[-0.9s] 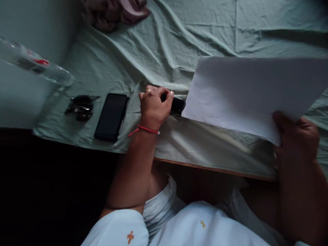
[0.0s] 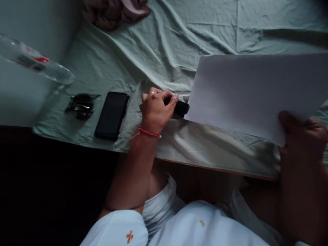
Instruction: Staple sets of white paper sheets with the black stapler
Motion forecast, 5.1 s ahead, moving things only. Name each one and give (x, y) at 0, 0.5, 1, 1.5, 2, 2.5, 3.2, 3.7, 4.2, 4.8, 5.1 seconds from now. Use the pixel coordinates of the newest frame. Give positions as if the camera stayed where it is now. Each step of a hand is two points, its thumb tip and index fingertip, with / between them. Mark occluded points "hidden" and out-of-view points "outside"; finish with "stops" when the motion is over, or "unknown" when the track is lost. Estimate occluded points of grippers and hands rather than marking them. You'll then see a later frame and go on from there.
stack of white paper sheets: (254, 94) (250, 97) (246, 99) (253, 96) (256, 95) (256, 96) (254, 96) (258, 97) (278, 99) (263, 103) (280, 101)
black stapler: (173, 105) (176, 108) (179, 113) (170, 104) stops
black smartphone: (112, 115) (112, 115) (112, 115) (112, 115) (112, 115) (112, 115) (111, 118) (100, 111) stops
left hand: (177, 96)/(175, 100) (178, 86)/(176, 91) (183, 96)/(184, 90) (109, 122)/(119, 116) (110, 146)/(97, 135) (112, 145)/(92, 135) (126, 137)/(80, 128) (122, 120)/(87, 103) (211, 70)/(207, 66) (218, 86)/(206, 99) (225, 96)/(212, 101)
right hand: (280, 115)/(285, 114) (270, 116)/(273, 114) (268, 114)/(269, 115) (272, 115)/(272, 116) (274, 117)/(272, 117) (274, 116)/(272, 117) (272, 116)/(270, 116) (280, 116)/(277, 117) (304, 118)/(308, 117) (293, 123)/(292, 118) (301, 121)/(300, 119)

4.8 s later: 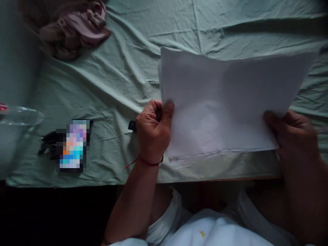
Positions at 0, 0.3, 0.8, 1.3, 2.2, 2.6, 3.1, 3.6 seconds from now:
stack of white paper sheets: (228, 104) (244, 98) (246, 93) (246, 88) (250, 80) (252, 76) stops
left hand: (175, 101)/(169, 113) (188, 107)/(180, 113) (195, 115)/(183, 124) (188, 112)/(175, 126) (189, 115)/(178, 119) (186, 110)/(177, 123) (186, 112)/(174, 126) (184, 107)/(171, 127)
right hand: (264, 116)/(265, 109) (272, 113)/(274, 108) (276, 109)/(277, 108) (280, 106)/(278, 104) (286, 106)/(285, 101) (287, 105)/(286, 100) (286, 104)/(283, 100) (287, 103)/(282, 102)

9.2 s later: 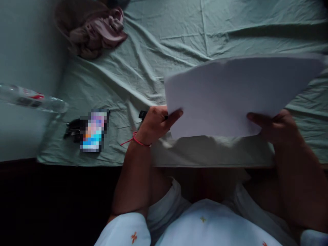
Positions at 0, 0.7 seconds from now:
stack of white paper sheets: (231, 98) (225, 103)
black stapler: (144, 115) (157, 120)
left hand: (182, 112)/(176, 119) (166, 124)/(164, 114)

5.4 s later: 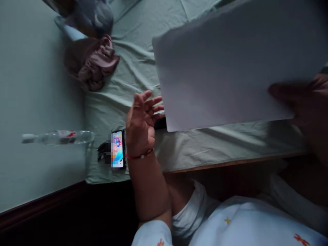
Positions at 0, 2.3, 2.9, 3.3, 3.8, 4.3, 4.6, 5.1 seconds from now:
stack of white paper sheets: hidden (230, 74) (241, 63) (245, 59) (245, 57) (238, 69) (241, 62) (238, 64)
left hand: (134, 89)/(150, 94) (157, 90)/(163, 101) (161, 88)/(162, 109) (172, 99)/(162, 96) (169, 94)/(166, 98) (168, 95)/(164, 111) (167, 93)/(168, 107) (163, 91)/(164, 104)

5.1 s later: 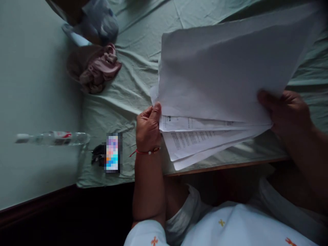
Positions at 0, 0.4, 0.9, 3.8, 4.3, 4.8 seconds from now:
stack of white paper sheets: (225, 81) (229, 74) (228, 71) (230, 104) (229, 108) (228, 100)
left hand: (161, 99)/(161, 110) (158, 107)/(155, 104) (156, 110)/(157, 106) (187, 138)/(179, 133) (189, 132)/(184, 130) (187, 129)/(181, 119)
right hand: (259, 94)/(259, 98) (262, 92)/(263, 94) (262, 92)/(264, 95) (254, 115)/(268, 107) (251, 116)/(262, 103) (252, 115)/(261, 101)

